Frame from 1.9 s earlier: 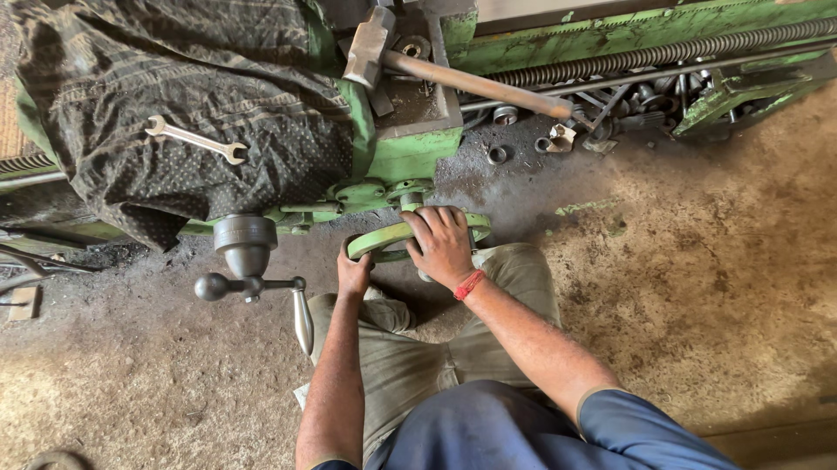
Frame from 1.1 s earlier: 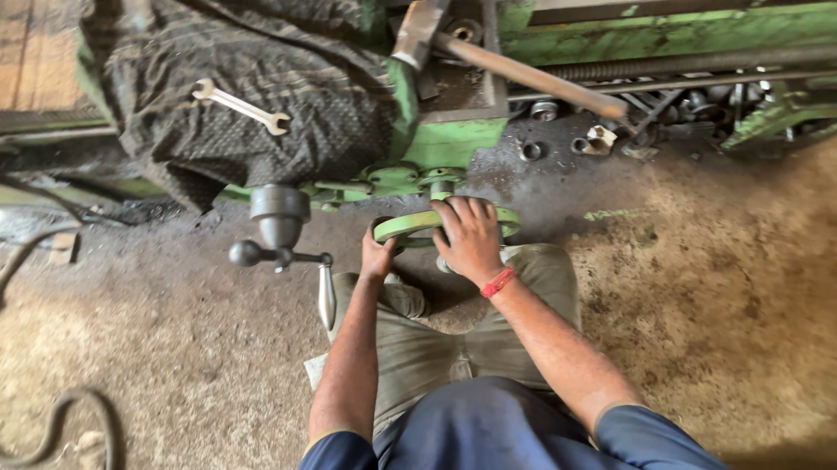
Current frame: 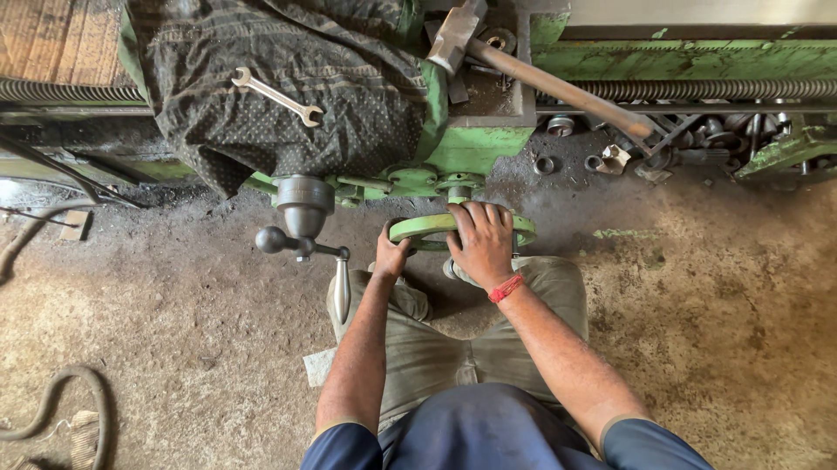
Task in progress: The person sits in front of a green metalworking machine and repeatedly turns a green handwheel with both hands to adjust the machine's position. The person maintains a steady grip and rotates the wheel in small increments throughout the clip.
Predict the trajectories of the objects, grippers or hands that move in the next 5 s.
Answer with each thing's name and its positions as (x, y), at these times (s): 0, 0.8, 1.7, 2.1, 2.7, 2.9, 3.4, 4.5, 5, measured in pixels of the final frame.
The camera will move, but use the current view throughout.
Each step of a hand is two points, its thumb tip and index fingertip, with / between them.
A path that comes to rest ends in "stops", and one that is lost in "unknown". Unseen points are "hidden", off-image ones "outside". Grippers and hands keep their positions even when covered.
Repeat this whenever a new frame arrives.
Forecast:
left hand: (410, 238)/(406, 219) (406, 233)/(399, 226) (405, 231)/(385, 222) (409, 230)/(395, 218) (410, 227)/(404, 216) (411, 226)/(402, 218) (407, 230)/(392, 217) (247, 265)/(252, 262) (304, 245)/(316, 229)
right hand: (450, 232)/(450, 205) (449, 233)/(449, 204) (445, 233)/(446, 204) (446, 232)/(448, 201) (444, 233)/(448, 198) (444, 233)/(447, 199) (445, 231)/(447, 199) (432, 227)/(433, 196) (431, 229)/(432, 195)

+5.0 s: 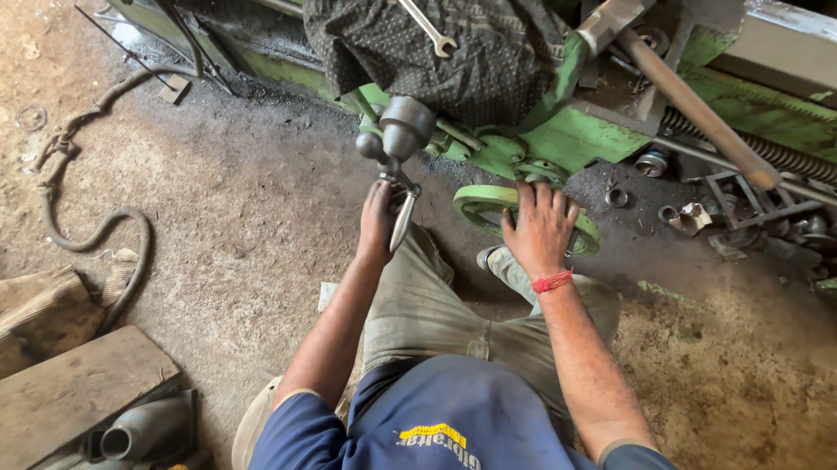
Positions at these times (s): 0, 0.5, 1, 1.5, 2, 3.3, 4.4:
left hand: (385, 181)/(399, 173) (434, 197)/(446, 183) (507, 211)/(501, 183) (504, 209)/(495, 194) (507, 206)/(498, 189) (503, 200)/(496, 185) (498, 205)/(491, 184)
right hand: (506, 213)/(521, 181) (497, 212)/(516, 182) (506, 221)/(512, 177) (546, 216)/(562, 196) (574, 224)/(584, 211) (575, 230)/(590, 220) (570, 230)/(584, 219)

